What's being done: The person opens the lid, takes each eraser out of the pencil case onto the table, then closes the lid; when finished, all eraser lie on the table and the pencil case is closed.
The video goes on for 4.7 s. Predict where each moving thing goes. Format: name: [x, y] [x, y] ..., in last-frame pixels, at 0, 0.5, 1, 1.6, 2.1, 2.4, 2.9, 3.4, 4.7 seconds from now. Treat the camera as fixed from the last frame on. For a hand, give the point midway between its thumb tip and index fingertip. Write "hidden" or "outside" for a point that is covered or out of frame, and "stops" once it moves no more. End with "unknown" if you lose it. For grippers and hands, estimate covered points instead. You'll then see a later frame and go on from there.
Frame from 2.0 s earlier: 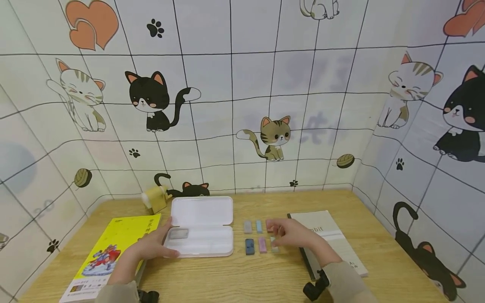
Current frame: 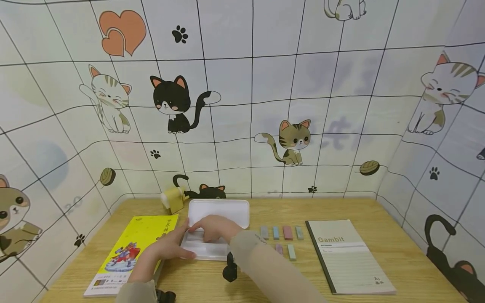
light gray eraser: [196, 236] [196, 236] [196, 236] [198, 237] [197, 237] [199, 236] [205, 232] [215, 227] [232, 227]
right hand: [202, 236] [202, 238] [206, 237] [203, 238] [202, 239] [203, 238] [209, 233] [218, 228] [234, 228]

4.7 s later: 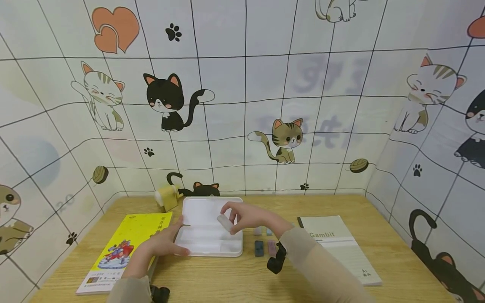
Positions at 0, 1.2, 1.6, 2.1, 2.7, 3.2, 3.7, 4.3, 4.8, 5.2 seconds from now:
light gray eraser: [226, 223] [274, 233] [290, 236] [297, 240] [298, 244] [297, 247] stops
right hand: [228, 224] [276, 235] [292, 238] [299, 241] [299, 246] [299, 248] [299, 249] [299, 249] [279, 224] [255, 204]

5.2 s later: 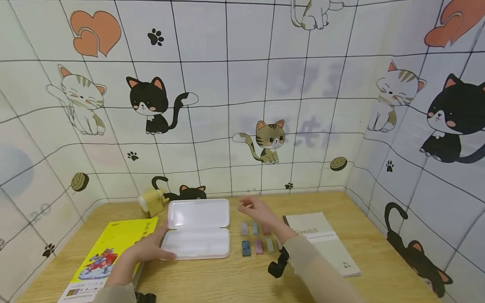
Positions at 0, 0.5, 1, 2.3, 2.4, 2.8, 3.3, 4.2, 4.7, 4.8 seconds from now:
white plastic pencil case: [197, 230] [197, 230] [198, 228] [197, 231] [197, 233] [196, 237] [195, 240] stops
right hand: [242, 204] [229, 194] [227, 193] [220, 205] [219, 208] [219, 219] [218, 233] [219, 240] stops

